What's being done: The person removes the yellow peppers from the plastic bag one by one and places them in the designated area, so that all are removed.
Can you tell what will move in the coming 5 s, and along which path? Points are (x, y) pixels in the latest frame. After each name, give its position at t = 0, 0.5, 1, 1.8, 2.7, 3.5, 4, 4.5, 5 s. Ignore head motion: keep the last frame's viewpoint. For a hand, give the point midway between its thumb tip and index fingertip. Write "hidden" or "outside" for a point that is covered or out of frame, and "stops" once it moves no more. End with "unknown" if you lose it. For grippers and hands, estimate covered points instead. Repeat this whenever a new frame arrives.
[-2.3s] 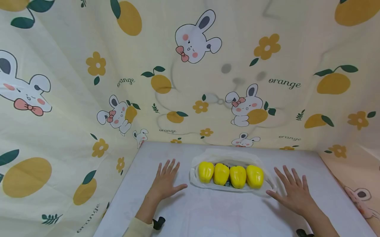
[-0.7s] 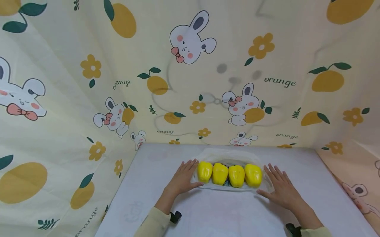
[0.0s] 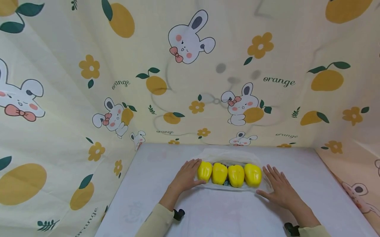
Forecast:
yellow bell pepper: (205, 171) (205, 171) (205, 172) (204, 171) (190, 166) (181, 166) stops
left hand: (207, 171) (207, 171) (206, 171) (206, 171) (192, 167) (183, 167) stops

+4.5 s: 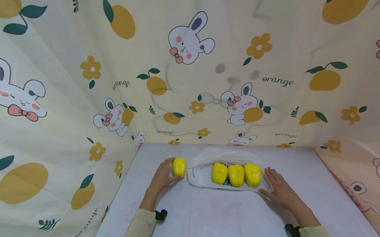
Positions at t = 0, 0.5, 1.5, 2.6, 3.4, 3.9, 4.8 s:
left hand: (181, 167) (181, 167) (184, 165) (211, 172) (220, 172) stops

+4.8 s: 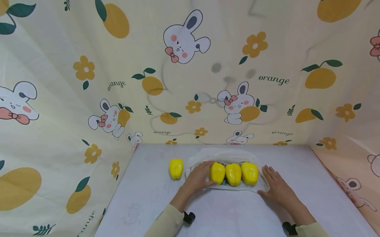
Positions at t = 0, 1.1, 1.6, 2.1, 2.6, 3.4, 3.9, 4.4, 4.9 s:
yellow bell pepper: (217, 173) (204, 169) (196, 167) (187, 166) (177, 165) (163, 164) (160, 165) (160, 167) (161, 169)
left hand: (219, 172) (206, 169) (197, 168) (188, 166) (178, 165) (165, 165) (162, 165) (162, 167) (163, 169)

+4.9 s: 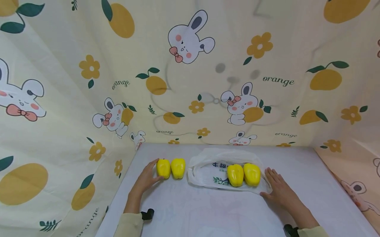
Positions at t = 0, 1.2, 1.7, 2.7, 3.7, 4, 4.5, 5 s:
left hand: (165, 168) (165, 169) (167, 166) (185, 165) (208, 170) (213, 171) (222, 172) (229, 173)

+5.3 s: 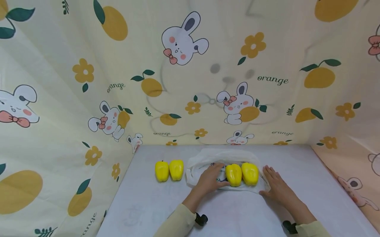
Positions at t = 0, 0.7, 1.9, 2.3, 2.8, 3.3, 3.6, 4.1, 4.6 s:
yellow bell pepper: (233, 174) (233, 175) (230, 173) (225, 171) (220, 171) (214, 171) (209, 171) (200, 169) (188, 166)
left hand: (231, 173) (235, 174) (231, 172) (226, 170) (221, 171) (216, 171) (211, 171) (202, 169) (188, 167)

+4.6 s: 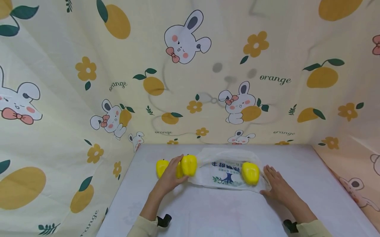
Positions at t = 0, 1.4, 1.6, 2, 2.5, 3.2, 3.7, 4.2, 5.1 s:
yellow bell pepper: (189, 165) (166, 161) (163, 160) (158, 159) (151, 160) (148, 166) (148, 169) stops
left hand: (189, 166) (167, 162) (164, 161) (159, 160) (151, 161) (148, 166) (149, 169) stops

